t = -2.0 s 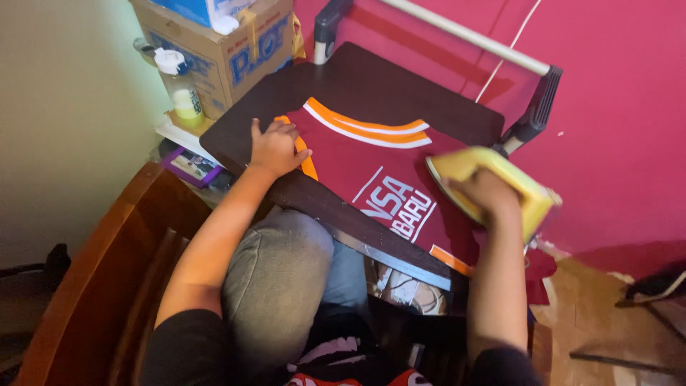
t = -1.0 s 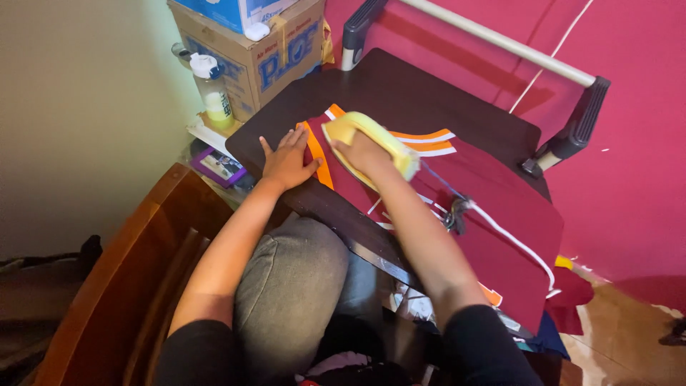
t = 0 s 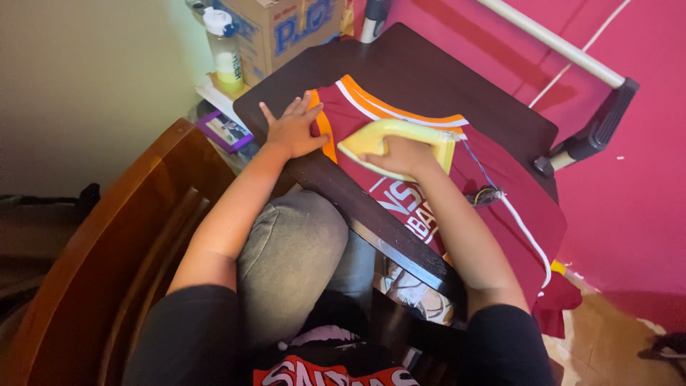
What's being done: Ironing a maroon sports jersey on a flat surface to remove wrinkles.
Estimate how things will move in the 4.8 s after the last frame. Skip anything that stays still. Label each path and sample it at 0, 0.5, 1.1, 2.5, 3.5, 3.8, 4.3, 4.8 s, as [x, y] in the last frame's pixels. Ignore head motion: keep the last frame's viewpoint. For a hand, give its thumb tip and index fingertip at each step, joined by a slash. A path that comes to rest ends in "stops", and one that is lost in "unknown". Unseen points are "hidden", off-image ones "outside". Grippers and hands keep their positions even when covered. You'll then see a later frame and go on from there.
yellow clothes iron: [399, 146] [407, 144] [436, 146] [498, 225] [436, 140] [430, 134] [385, 126] [515, 225]
maroon sports jersey: [442, 188] [442, 188] [444, 184] [419, 161] [423, 165] stops
left hand: [328, 133]/[323, 105] [332, 135]/[322, 105] [322, 117]/[318, 109] [359, 160]/[360, 128] [310, 126]/[294, 96] [307, 127]/[295, 99] [303, 117]/[298, 103] [295, 112]/[301, 103]
right hand: [364, 164]/[384, 151] [367, 149]/[390, 146] [395, 138]/[420, 134] [458, 217]/[473, 215] [397, 144]/[421, 140] [390, 135]/[413, 129] [344, 125]/[367, 115] [466, 214]/[494, 240]

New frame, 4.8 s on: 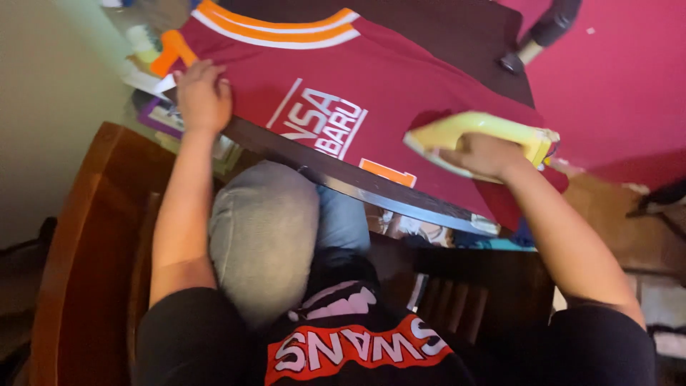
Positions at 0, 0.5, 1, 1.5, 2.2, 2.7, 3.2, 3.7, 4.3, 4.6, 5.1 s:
yellow clothes iron: [482, 143] [475, 179] [504, 173] [511, 161] [471, 168] [453, 145] [450, 148] [499, 181] [567, 188] [459, 114] [539, 101]
maroon sports jersey: [370, 107] [400, 116] [399, 121] [418, 122] stops
left hand: [223, 82]/[226, 69] [215, 68]/[209, 49] [264, 78]/[237, 51] [359, 146]/[366, 103] [435, 257]/[454, 219] [391, 188]/[383, 159] [369, 191]/[375, 163] [356, 188]/[363, 156] [409, 218]/[436, 183] [417, 237]/[442, 197] [412, 240]/[441, 197]
right hand: [430, 145]/[465, 163] [427, 187]/[438, 154] [461, 174]/[473, 166] [462, 160]/[481, 156] [425, 175]/[446, 168] [409, 156]/[427, 141] [410, 161]/[427, 148] [461, 206]/[473, 189] [515, 184]/[535, 177] [411, 111]/[439, 91] [496, 83]/[523, 86]

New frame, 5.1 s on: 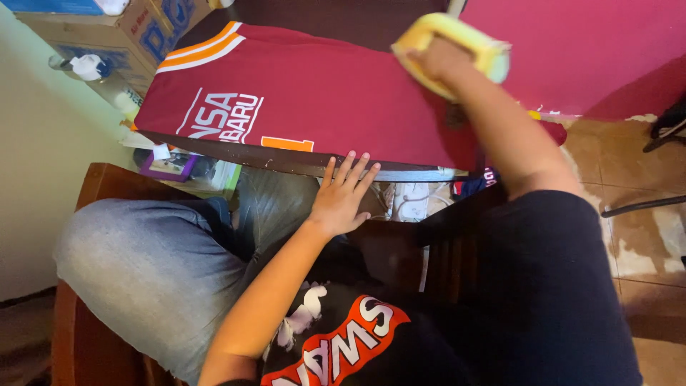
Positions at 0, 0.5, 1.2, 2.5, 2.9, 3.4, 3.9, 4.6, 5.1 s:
yellow clothes iron: [450, 51] [406, 113] [426, 99] [439, 103] [364, 115] [443, 81] [420, 53] [431, 103] [447, 111]
left hand: [367, 213]/[376, 164] [344, 181]/[323, 144] [332, 187]/[320, 147] [329, 180]/[313, 145] [315, 184]/[294, 140] [308, 180]/[294, 142] stops
right hand: [402, 47]/[434, 43] [366, 123]/[389, 113] [385, 136]/[404, 117] [395, 119]/[418, 102] [327, 137]/[349, 119] [389, 99]/[417, 75] [368, 45]/[386, 50] [383, 113]/[414, 110] [400, 138]/[438, 129]

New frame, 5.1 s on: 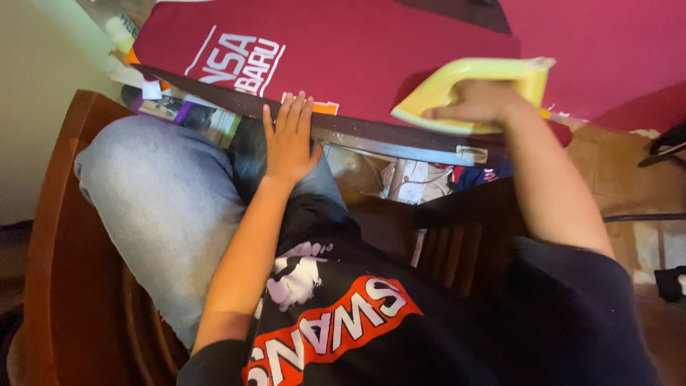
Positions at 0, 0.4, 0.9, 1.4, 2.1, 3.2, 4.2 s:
yellow clothes iron: [477, 92] [526, 70] [462, 90] [505, 72] [405, 69] [423, 7] [376, 15]
maroon sports jersey: [332, 54] [332, 54] [332, 54] [332, 54] [332, 54] [332, 54] [294, 50]
left hand: [320, 144]/[311, 99] [321, 144]/[311, 98] [317, 144]/[310, 99] [341, 146]/[338, 107] [343, 155]/[342, 116] [333, 156]/[336, 121] [176, 35]/[183, 16]
right hand: [425, 114]/[462, 110] [456, 91]/[504, 100] [414, 123]/[443, 107] [441, 84]/[492, 100] [359, 95]/[387, 83] [367, 13]/[405, 2] [325, 11]/[367, 30]

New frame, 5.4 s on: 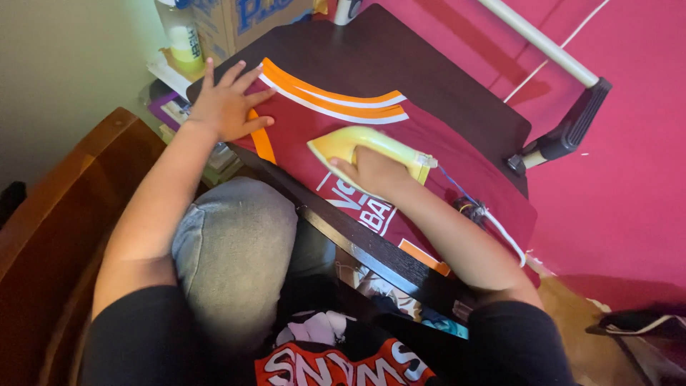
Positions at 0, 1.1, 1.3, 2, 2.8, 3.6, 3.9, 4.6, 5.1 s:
yellow clothes iron: [371, 157] [415, 141] [435, 183] [388, 167] [464, 242] [325, 140] stops
left hand: [276, 119]/[276, 91] [289, 133]/[271, 92] [280, 128]/[265, 90] [236, 101]/[235, 78] [247, 100]/[249, 78] [233, 104]/[232, 80] [232, 102]/[232, 77] [232, 97]/[232, 71] [233, 97]/[232, 72]
right hand: [334, 158]/[361, 163] [376, 140]/[401, 152] [400, 181]/[426, 196] [348, 183]/[374, 173] [411, 242]/[454, 251] [279, 158]/[314, 107] [447, 202]/[437, 190] [524, 172]/[531, 185] [526, 172]/[535, 168]

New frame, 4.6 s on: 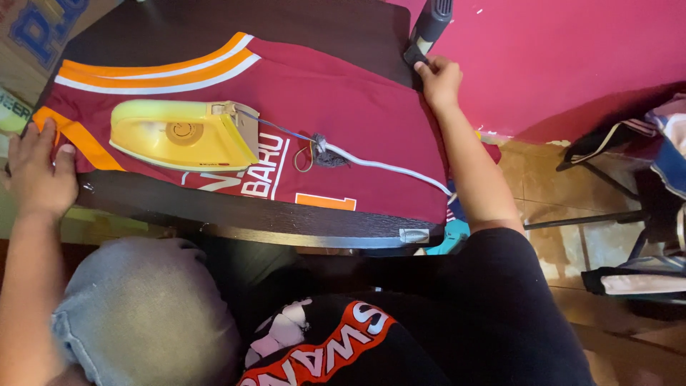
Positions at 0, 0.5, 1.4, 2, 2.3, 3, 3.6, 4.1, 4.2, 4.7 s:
yellow clothes iron: [184, 133] [184, 133] [184, 133] [184, 133] [184, 133] [189, 121] [301, 131] [263, 123] [197, 121] [172, 104]
left hand: [66, 148]/[49, 120] [67, 148]/[50, 121] [67, 149]/[52, 124] [64, 146]/[50, 123] [65, 147]/[51, 123] [105, 138]/[72, 114] [128, 144]/[72, 123] [72, 136]/[32, 113] [67, 138]/[27, 113] [66, 134]/[42, 119]
right hand: [417, 65]/[428, 75] [419, 64]/[425, 56] [415, 63]/[428, 57] [424, 62]/[429, 53] [430, 56]/[434, 51] [197, 157]/[196, 109] [258, 159]/[295, 145] [218, 151]/[264, 140] [156, 149]/[192, 127] [124, 128]/[154, 100]

